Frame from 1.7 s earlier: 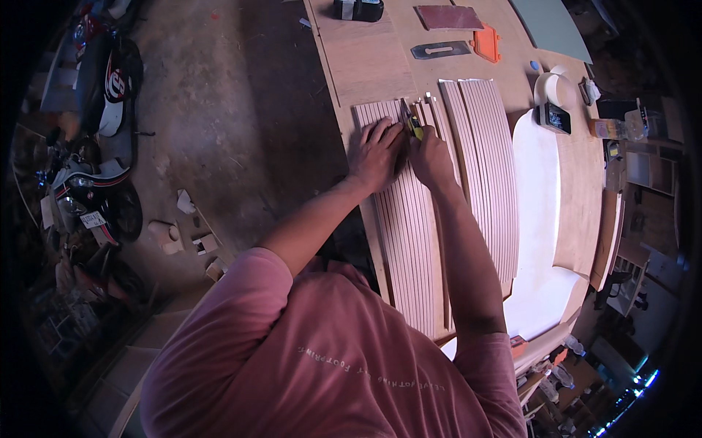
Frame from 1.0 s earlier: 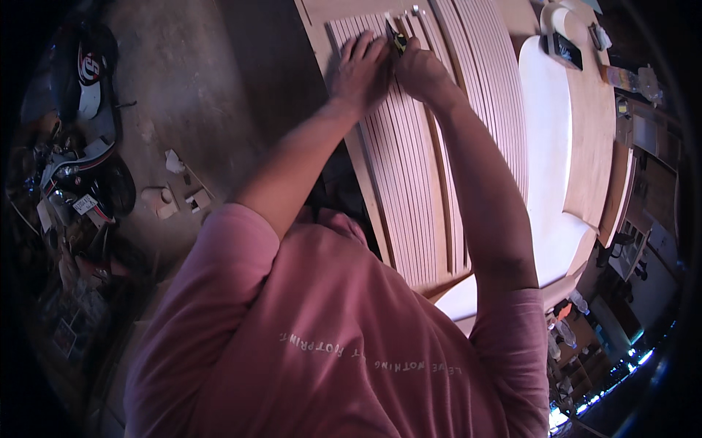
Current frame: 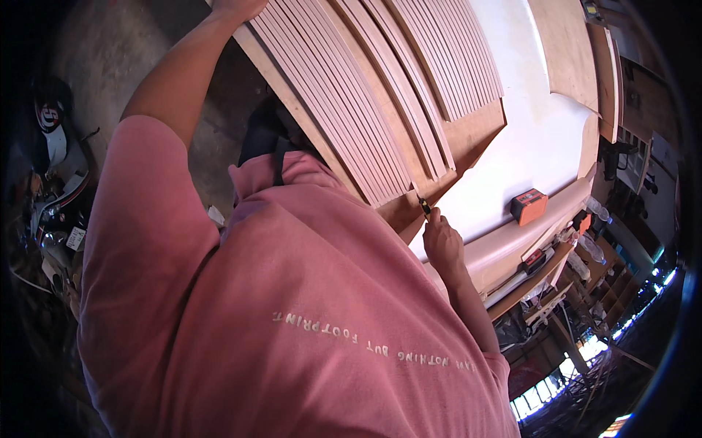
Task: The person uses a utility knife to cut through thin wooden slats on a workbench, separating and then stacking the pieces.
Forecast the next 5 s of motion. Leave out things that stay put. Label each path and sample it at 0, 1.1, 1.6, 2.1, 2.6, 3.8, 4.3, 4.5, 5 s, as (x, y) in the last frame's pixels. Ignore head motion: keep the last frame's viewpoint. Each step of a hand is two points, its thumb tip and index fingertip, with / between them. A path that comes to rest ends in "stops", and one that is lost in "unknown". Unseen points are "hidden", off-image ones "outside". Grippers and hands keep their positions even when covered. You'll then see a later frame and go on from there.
yellow and black utility knife: (424, 207) outside outside outside (346, 41) (434, 154) outside stops
right hand: (430, 223)/(435, 219) outside outside outside (358, 54)/(364, 37) (427, 172)/(437, 167) outside stops

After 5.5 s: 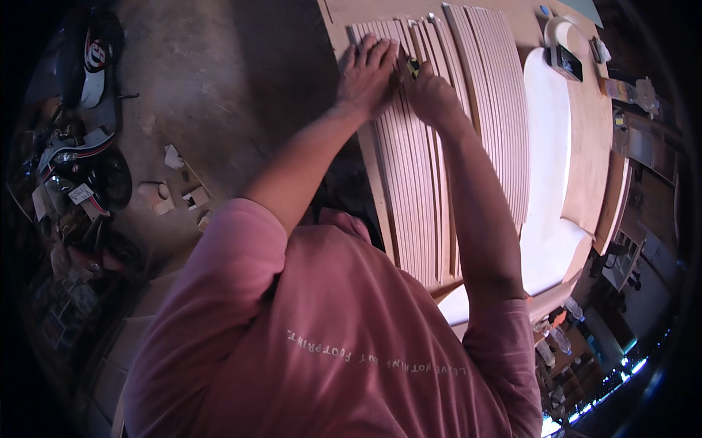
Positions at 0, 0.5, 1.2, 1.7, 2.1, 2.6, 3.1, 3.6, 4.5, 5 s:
yellow and black utility knife: (412, 67) (437, 237) (438, 311) (436, 109) (409, 50) (403, 46) (402, 44) (424, 168) (426, 305) (459, 245)
right hand: (411, 84)/(422, 78) (438, 255)/(444, 252) (436, 320)/(444, 317) (429, 127)/(437, 127) (402, 63)/(416, 61) (400, 61)/(416, 59) (398, 67)/(411, 60) (427, 190)/(438, 172) (427, 317)/(430, 314) (449, 258)/(458, 257)

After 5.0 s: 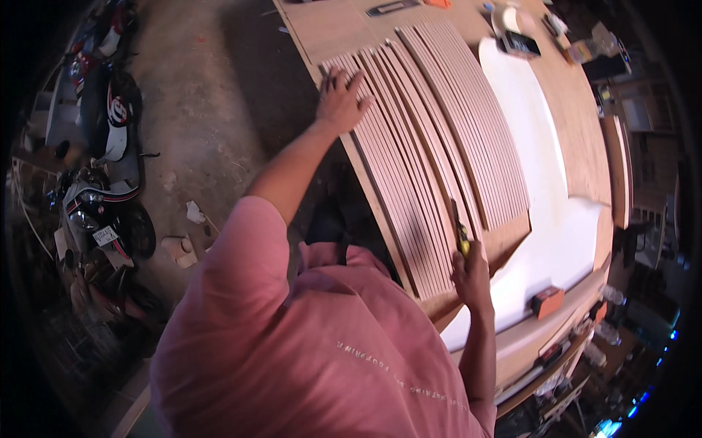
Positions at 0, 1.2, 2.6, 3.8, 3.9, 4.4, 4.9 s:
yellow and black utility knife: (463, 238) (369, 77) (448, 304) (377, 78) (370, 78) (363, 74) (392, 129)
left hand: (372, 98)/(362, 70) (370, 106)/(358, 79) (368, 97)/(359, 66) (367, 105)/(351, 78) (365, 106)/(351, 80) (365, 105)/(353, 78) (364, 101)/(358, 73)
right hand: (456, 253)/(466, 251) (370, 89)/(381, 87) (451, 320)/(456, 313) (374, 90)/(385, 86) (368, 90)/(382, 87) (360, 84)/(376, 84) (400, 145)/(406, 137)

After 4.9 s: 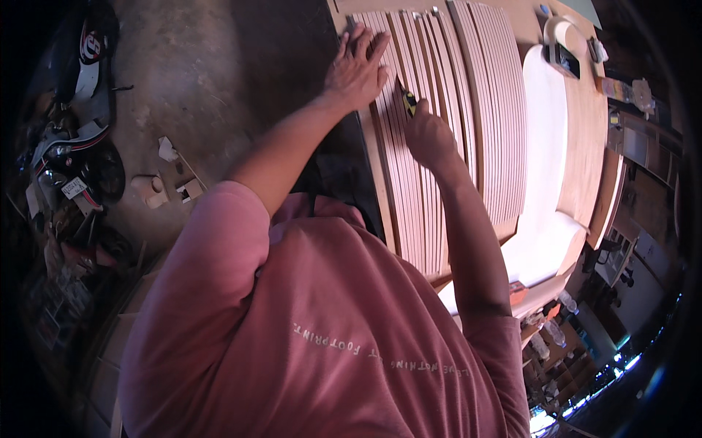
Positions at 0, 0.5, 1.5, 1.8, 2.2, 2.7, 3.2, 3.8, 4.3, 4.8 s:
yellow and black utility knife: (409, 103) (426, 263) (420, 113) (395, 47) (390, 43) (387, 41) (415, 189) (419, 296) (439, 182) (388, 40)
left hand: (387, 68)/(387, 35) (379, 62)/(388, 33) (378, 63)/(372, 31) (377, 73)/(372, 40) (381, 73)/(373, 41) (381, 75)/(373, 41) (373, 62)/(379, 32) (370, 56)/(383, 28) (369, 63)/(382, 35) (380, 76)/(372, 44)
right hand: (415, 123)/(422, 115) (426, 279)/(431, 275) (410, 130)/(422, 130) (386, 60)/(403, 58) (385, 60)/(403, 58) (378, 59)/(396, 56) (418, 210)/(424, 204) (421, 310)/(425, 305) (429, 198)/(441, 194) (382, 55)/(399, 53)

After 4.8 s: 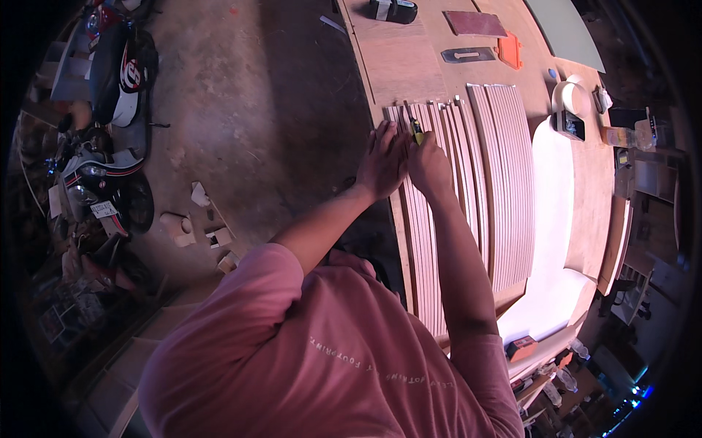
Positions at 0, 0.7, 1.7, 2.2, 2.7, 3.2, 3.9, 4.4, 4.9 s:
yellow and black utility knife: (417, 130) (415, 132) (433, 295) (431, 357) (448, 229) (414, 134) (414, 143) (431, 271) (430, 343)
left hand: (409, 163)/(403, 133) (410, 163)/(405, 134) (398, 146)/(405, 120) (396, 142)/(406, 117) (405, 154)/(402, 127) (405, 158)/(403, 133) (409, 159)/(403, 131) (403, 147)/(411, 122) (398, 141)/(410, 117)
right hand: (412, 145)/(426, 142) (411, 145)/(425, 147) (433, 311)/(440, 305) (430, 371)/(436, 365) (438, 243)/(449, 240) (409, 149)/(422, 150) (416, 164)/(423, 157) (432, 287)/(438, 282) (430, 356)/(434, 352)

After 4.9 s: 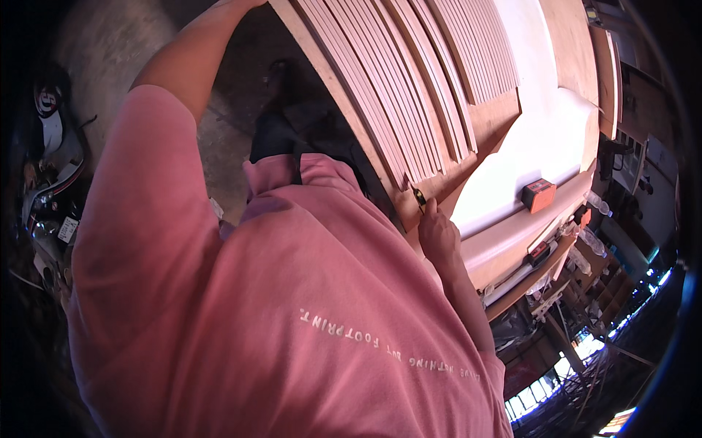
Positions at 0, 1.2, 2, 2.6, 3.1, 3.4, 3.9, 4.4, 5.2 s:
yellow and black utility knife: (419, 197) outside outside outside outside (352, 59) (417, 204) (443, 213) outside
left hand: outside outside outside outside outside outside outside outside (349, 56)/(341, 26)
right hand: (426, 216)/(430, 209) outside outside outside outside (363, 74)/(368, 63) (424, 220)/(427, 216) (442, 229)/(452, 222) outside

